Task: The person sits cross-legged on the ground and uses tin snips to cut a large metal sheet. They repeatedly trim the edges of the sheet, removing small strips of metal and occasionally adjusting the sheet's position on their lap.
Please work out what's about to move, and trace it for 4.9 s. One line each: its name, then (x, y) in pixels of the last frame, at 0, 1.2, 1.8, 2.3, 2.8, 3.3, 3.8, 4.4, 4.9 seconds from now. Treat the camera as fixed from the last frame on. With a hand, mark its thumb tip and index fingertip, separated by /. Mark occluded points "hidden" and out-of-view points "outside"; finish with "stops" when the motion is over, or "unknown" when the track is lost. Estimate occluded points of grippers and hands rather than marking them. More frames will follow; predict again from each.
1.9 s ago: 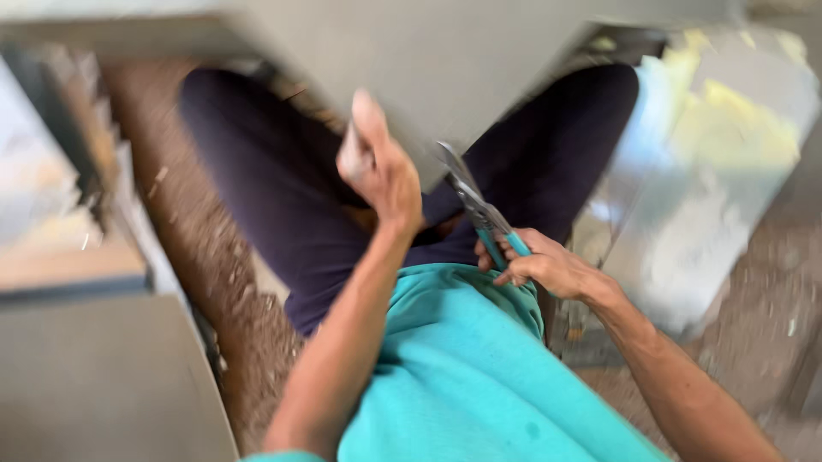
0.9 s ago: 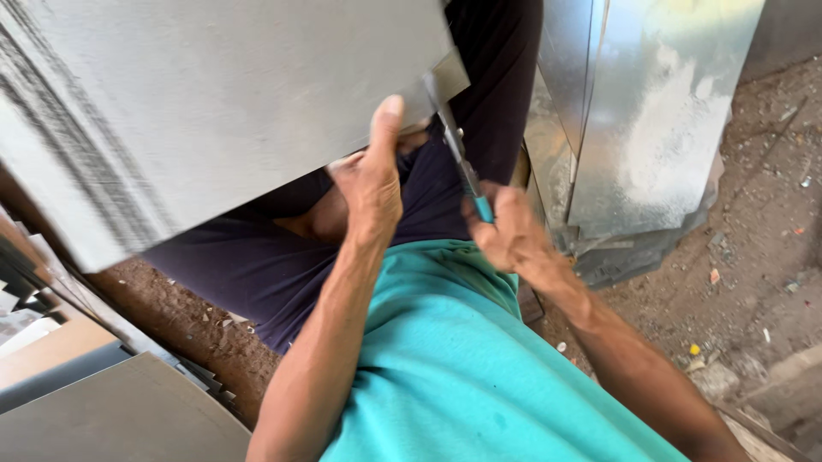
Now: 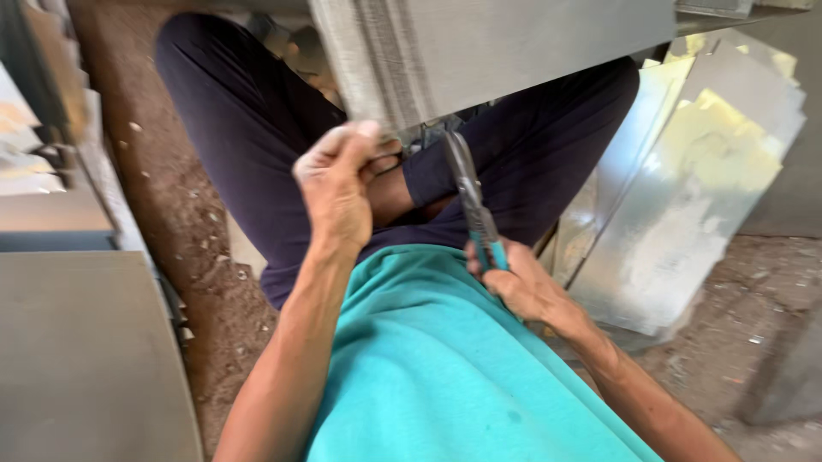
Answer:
tin snips with teal handles: (475, 208) (483, 190) (493, 155) (502, 150) (474, 182) (411, 197) (385, 174) (408, 180) (497, 171)
gray metal sheet with dark stripes: (488, 49) (416, 45) (290, 58) (279, 26) (230, 47) (430, 19) (420, 34) (412, 48) (318, 45)
left hand: (360, 134)/(366, 136) (367, 30)/(384, 91) (468, 79)/(466, 71) (462, 53)/(456, 58) (11, 136)/(52, 82) (306, 120)/(311, 112) (306, 127)/(310, 119) (279, 17)/(289, 80) (475, 102)/(476, 101)
right hand: (488, 277)/(472, 258) (508, 257)/(480, 234) (479, 220)/(464, 187) (516, 203)/(514, 201) (489, 236)/(486, 233) (434, 270)/(412, 243) (414, 252)/(390, 228) (441, 244)/(433, 242) (489, 247)/(470, 212)

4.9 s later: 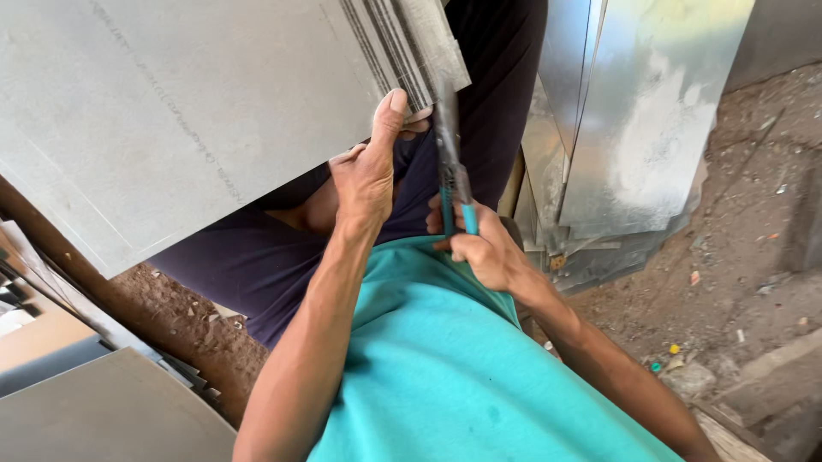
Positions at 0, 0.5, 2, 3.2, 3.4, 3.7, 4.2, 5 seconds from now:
tin snips with teal handles: (452, 167) (444, 155) (363, 215) (443, 161) (439, 152) (436, 148) (450, 188) (482, 194)
gray metal sheet with dark stripes: (212, 103) (206, 100) (322, 94) (178, 110) (185, 113) (185, 111) (93, 102) outside
left hand: (400, 109)/(405, 104) (396, 102)/(397, 93) (261, 188)/(269, 182) (388, 87)/(394, 83) (387, 88)/(393, 84) (392, 90)/(395, 86) (390, 112)/(369, 108) outside
right hand: (461, 250)/(437, 214) (455, 225)/(445, 217) (400, 291)/(372, 254) (447, 233)/(426, 197) (441, 229)/(422, 191) (443, 219)/(430, 206) (474, 240)/(475, 229) (474, 250)/(466, 236)

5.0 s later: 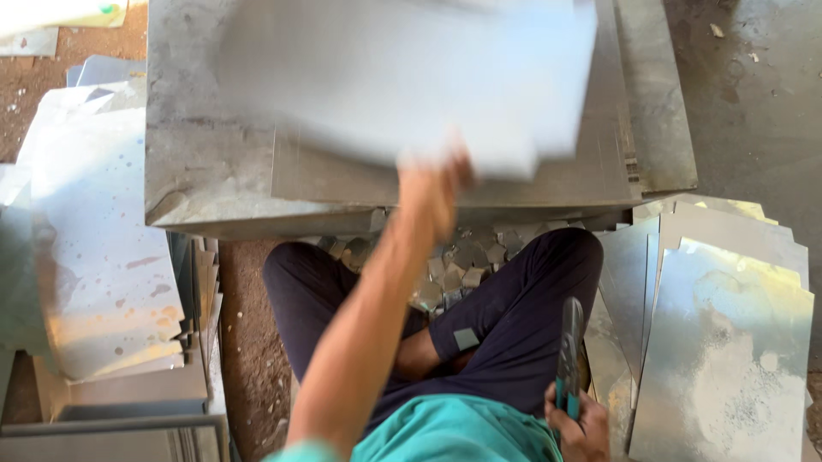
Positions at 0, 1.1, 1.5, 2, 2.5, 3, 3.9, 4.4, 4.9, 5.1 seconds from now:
tin snips with teal handles: (568, 362) (473, 358) (464, 340) (473, 341) (551, 344) (546, 321) (531, 351) (469, 342) (478, 337) (486, 341)
plain gray metal sheet: (514, 186) (502, 201) (495, 228) (501, 241) (401, 243) (409, 245) (382, 250) (479, 248) (490, 248) (498, 254)
left hand: (459, 148)/(465, 156) (400, 298)/(398, 288) (412, 302)/(414, 297) (402, 248)/(406, 275) (503, 279)/(509, 283) (517, 278)/(522, 278) (300, 274)/(322, 277) (416, 301)/(417, 297) (428, 306)/(427, 304) (418, 255)/(420, 281)
right hand: (556, 410)/(550, 397) (496, 416)/(477, 397) (484, 405)/(461, 376) (489, 395)/(487, 394) (546, 403)/(527, 371) (548, 377)/(537, 364) (539, 399)/(536, 400) (485, 404)/(470, 383) (494, 394)/(490, 391) (502, 395)/(502, 395)

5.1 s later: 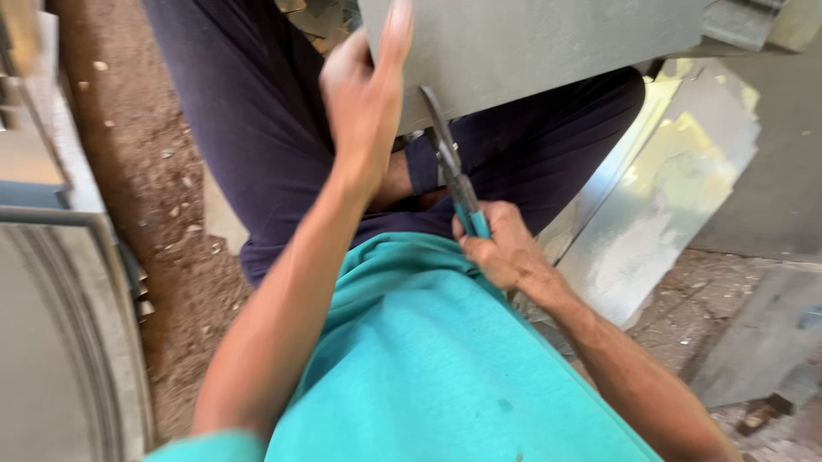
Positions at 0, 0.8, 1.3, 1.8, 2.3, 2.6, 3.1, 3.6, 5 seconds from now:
tin snips with teal handles: (457, 177) (529, 159) (524, 165) (502, 165) (461, 192) (430, 182) (424, 172) (498, 196) (524, 164)
plain gray metal sheet: (527, 49) (348, 14) outside outside outside (528, 20) (515, 23) outside (322, 7)
left hand: (395, 24)/(389, 76) (524, 86)/(519, 88) (533, 73)/(515, 78) (340, 122)/(337, 112) (336, 103)/(341, 96) (362, 118)/(362, 106) (357, 113)/(358, 110) (428, 80)/(435, 131) (442, 86)/(426, 75)
right hand: (468, 243)/(465, 241) (508, 223)/(496, 187) (526, 221)/(535, 211) (502, 226)/(497, 220) (473, 259)/(454, 242) (450, 260)/(417, 225) (438, 241)/(434, 239) (505, 259)/(484, 233) (520, 230)/(516, 224)

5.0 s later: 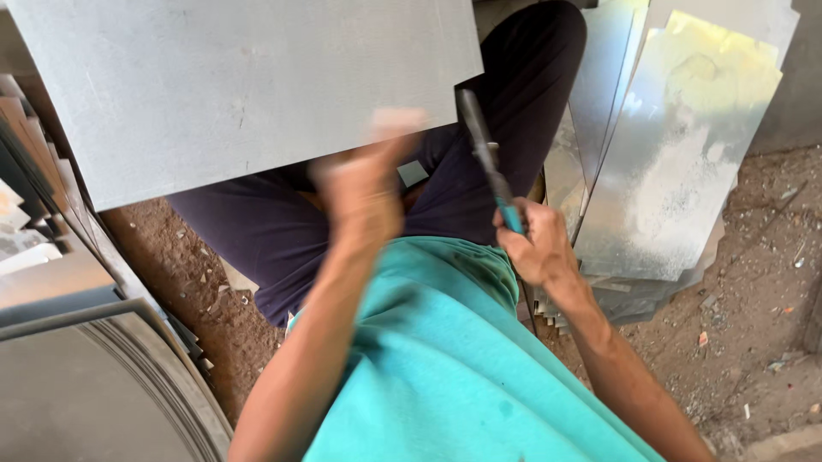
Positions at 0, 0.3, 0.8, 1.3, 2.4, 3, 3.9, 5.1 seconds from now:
tin snips with teal handles: (492, 169) (475, 213) (401, 217) (410, 207) (479, 161) (491, 193) (504, 188) (376, 182)
plain gray metal sheet: (257, 83) (341, 87) (408, 83) (402, 86) (262, 107) (153, 50) outside hidden
left hand: (354, 132)/(345, 123) (233, 169)/(252, 175) (331, 168)/(325, 171) (314, 137)/(321, 151) (451, 102)/(450, 103) (448, 103)/(421, 94) outside (265, 118)/(275, 111)
right hand: (503, 237)/(500, 232) (488, 272)/(477, 267) (425, 289)/(401, 250) (434, 269)/(433, 267) (480, 228)/(466, 211) (498, 242)/(497, 235) (489, 253)/(484, 246) (406, 255)/(377, 229)

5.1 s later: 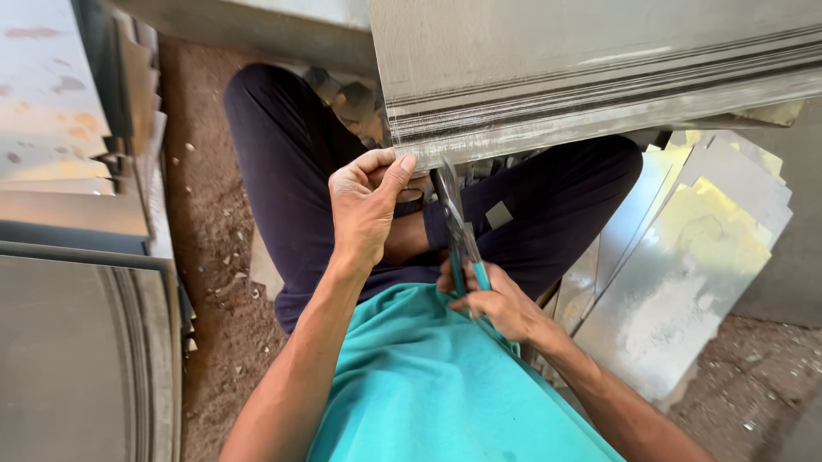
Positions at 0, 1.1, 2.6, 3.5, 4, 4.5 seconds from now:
tin snips with teal handles: (460, 234) (497, 236) (544, 237) (527, 256) (479, 242) (477, 238)
gray metal sheet with dark stripes: (578, 71) (518, 112) (380, 96) (385, 101) (528, 129) (531, 129)
left hand: (409, 158)/(413, 154) (424, 104)/(423, 150) (544, 146)/(510, 134) (257, 108)/(283, 118) (428, 182)/(430, 178) (437, 185)/(438, 181)
right hand: (471, 305)/(443, 274) (515, 292)/(502, 287) (549, 285)/(546, 277) (522, 312)/(515, 311) (486, 312)/(463, 280) (487, 301)/(474, 287)

